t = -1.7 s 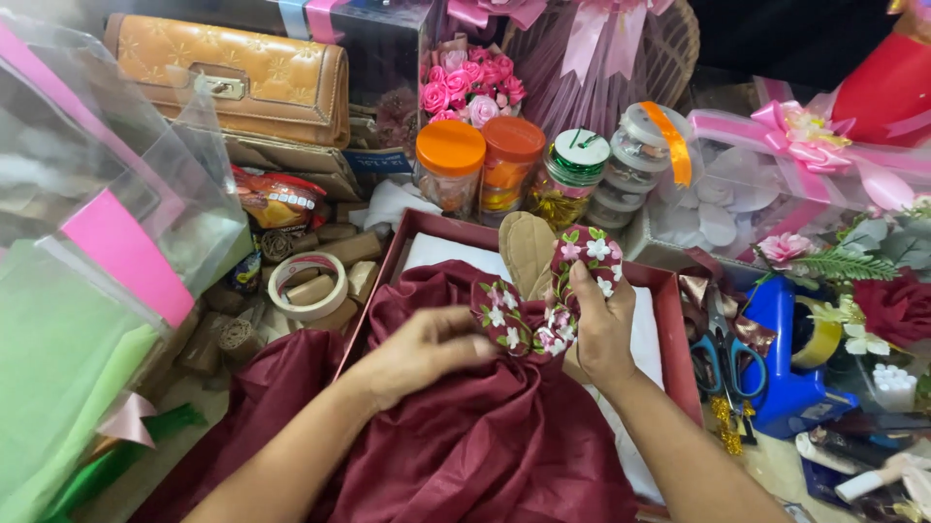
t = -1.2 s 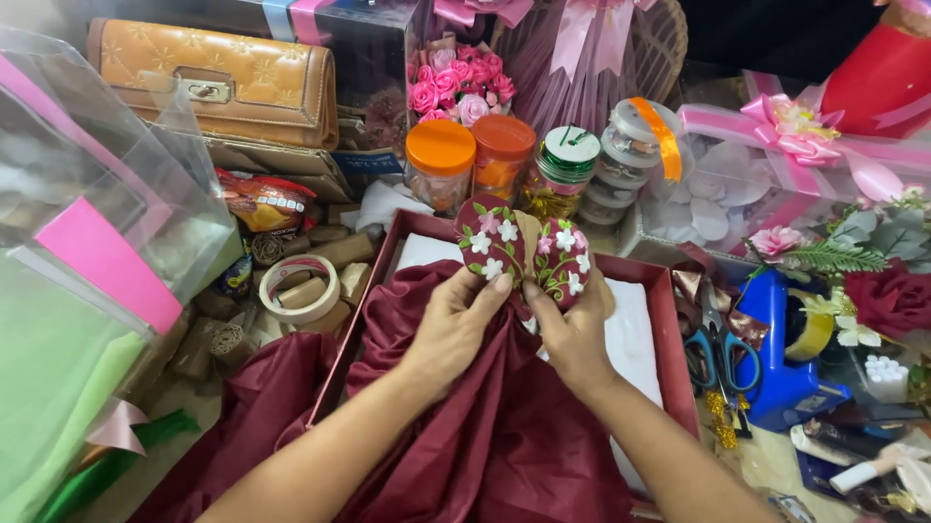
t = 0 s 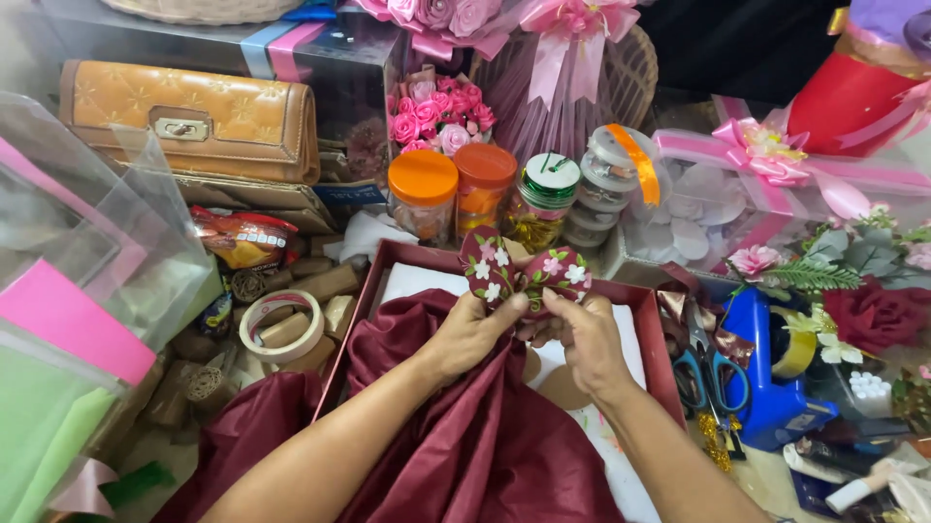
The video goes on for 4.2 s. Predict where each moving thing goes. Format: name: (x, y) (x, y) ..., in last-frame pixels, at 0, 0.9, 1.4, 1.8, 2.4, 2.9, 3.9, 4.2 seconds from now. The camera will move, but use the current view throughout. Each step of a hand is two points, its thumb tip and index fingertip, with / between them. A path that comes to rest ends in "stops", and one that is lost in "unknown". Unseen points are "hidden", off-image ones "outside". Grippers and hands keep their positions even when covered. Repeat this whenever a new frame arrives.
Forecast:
left hand: (534, 298)/(537, 314) (539, 328)/(527, 301) (551, 337)/(551, 314) (556, 351)/(556, 322) (547, 323)/(536, 321) (554, 310)/(546, 322) (543, 323)/(529, 355) (550, 336)/(534, 363)
right hand: (541, 291)/(535, 310) (538, 287)/(528, 278) (531, 297)/(532, 277) (536, 294)/(542, 273) (522, 266)/(537, 269) (547, 264)/(525, 251) (544, 270)/(521, 267) (578, 249)/(540, 272)

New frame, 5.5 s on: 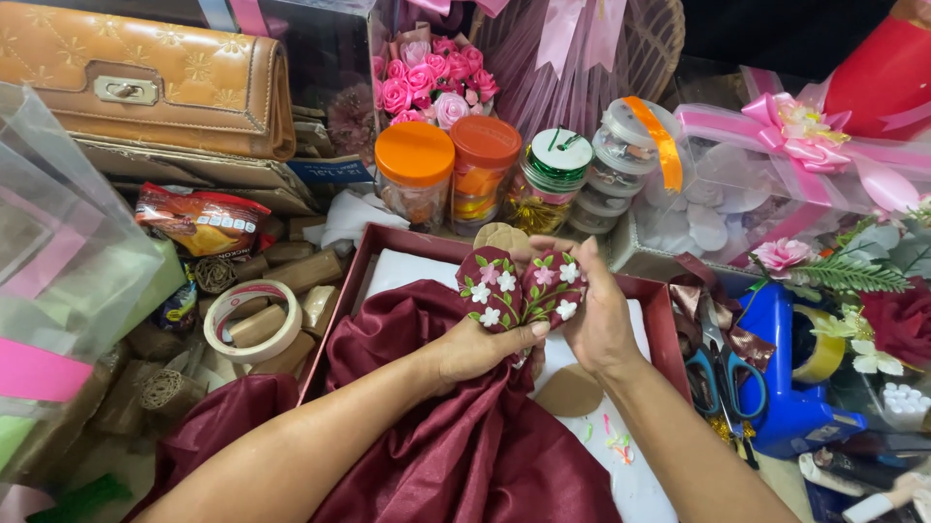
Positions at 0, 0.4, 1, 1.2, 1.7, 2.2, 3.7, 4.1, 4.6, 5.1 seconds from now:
maroon satin cloth with embroidered flowers: (465, 420) (474, 448) (468, 438) (469, 441) (473, 445) (473, 446) (472, 442) (473, 441) (464, 417) (460, 410)
left hand: (556, 338)/(551, 347) (563, 374)/(563, 335) (557, 355)/(543, 321) (564, 355)/(544, 328) (569, 361)/(554, 329) (572, 366)/(556, 326) (572, 363)/(558, 325) (571, 358)/(558, 327) (544, 314)/(540, 335) (550, 304)/(547, 299)
right hand: (587, 239)/(532, 238) (538, 260)/(524, 258) (507, 257)/(499, 254) (510, 256)/(500, 254) (516, 265)/(499, 265) (516, 262)/(504, 256) (517, 262)/(505, 258) (519, 262)/(505, 259) (600, 220)/(529, 226) (547, 234)/(538, 233)

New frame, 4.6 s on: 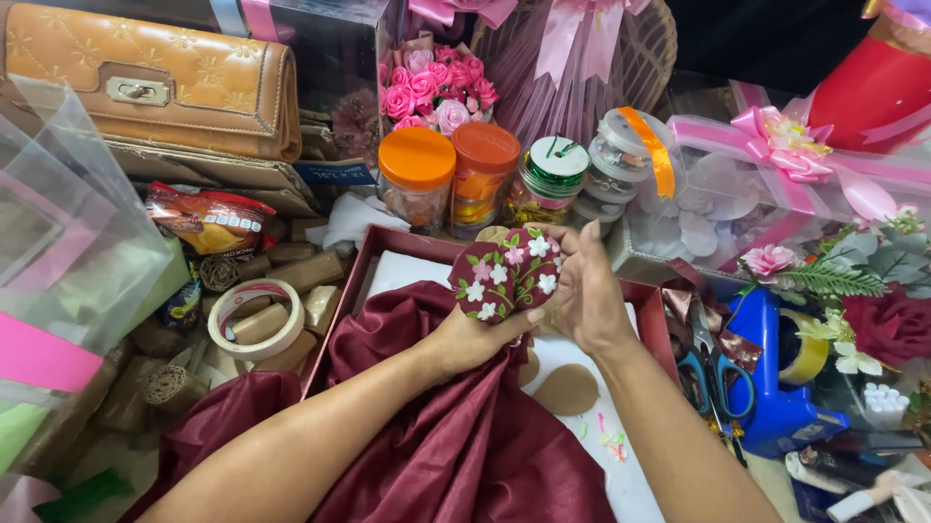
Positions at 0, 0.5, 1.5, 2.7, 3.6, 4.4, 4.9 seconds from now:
maroon satin cloth with embroidered flowers: (463, 411) (459, 405) (459, 404) (458, 391) (453, 399) (456, 410) (453, 403)
left hand: (541, 312)/(537, 332) (547, 302)/(543, 298) (536, 315)/(532, 323) (532, 307)/(529, 284) (523, 309)/(518, 321) (528, 340)/(530, 314) (518, 295)/(510, 321)
right hand: (595, 222)/(526, 228) (544, 235)/(536, 234) (511, 280)/(513, 267) (507, 292)/(506, 292) (514, 279)/(509, 274) (533, 295)/(541, 304) (577, 226)/(541, 222)

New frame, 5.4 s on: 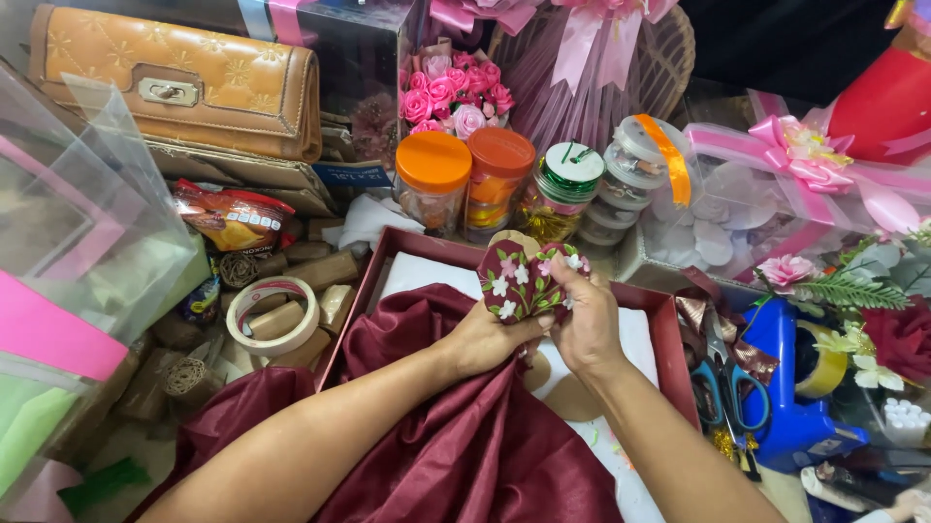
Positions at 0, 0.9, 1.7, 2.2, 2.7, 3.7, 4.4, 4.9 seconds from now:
left hand: (551, 319)/(541, 349) (546, 301)/(537, 332) (544, 321)/(533, 346) (549, 319)/(536, 344) (549, 320)/(538, 350) (547, 322)/(535, 347) stops
right hand: (551, 252)/(564, 264) (557, 232)/(520, 225) (551, 262)/(531, 251) (562, 258)/(540, 243) (561, 263)/(536, 250) (559, 262)/(529, 245) (562, 258)/(531, 245) (553, 260)/(526, 253)

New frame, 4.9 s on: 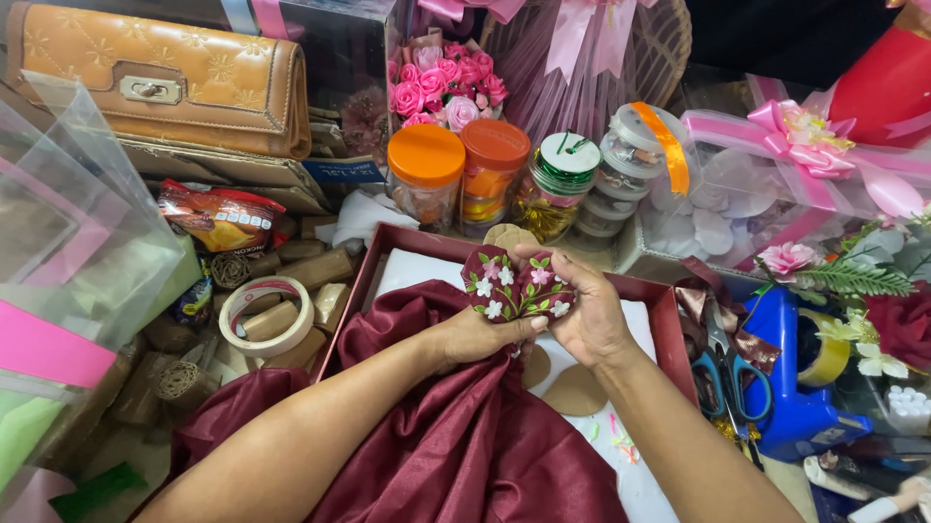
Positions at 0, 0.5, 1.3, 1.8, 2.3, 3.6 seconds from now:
left hand: (545, 322)/(530, 346) (543, 315)/(530, 342) (551, 312)/(533, 344) (565, 321)/(548, 339) (564, 328)/(551, 331) (542, 318)/(548, 285)
right hand: (551, 253)/(523, 246) (559, 248)/(528, 240) (559, 249)/(522, 248) (544, 250)/(516, 245) (558, 239)/(532, 255) (594, 238)/(537, 237)

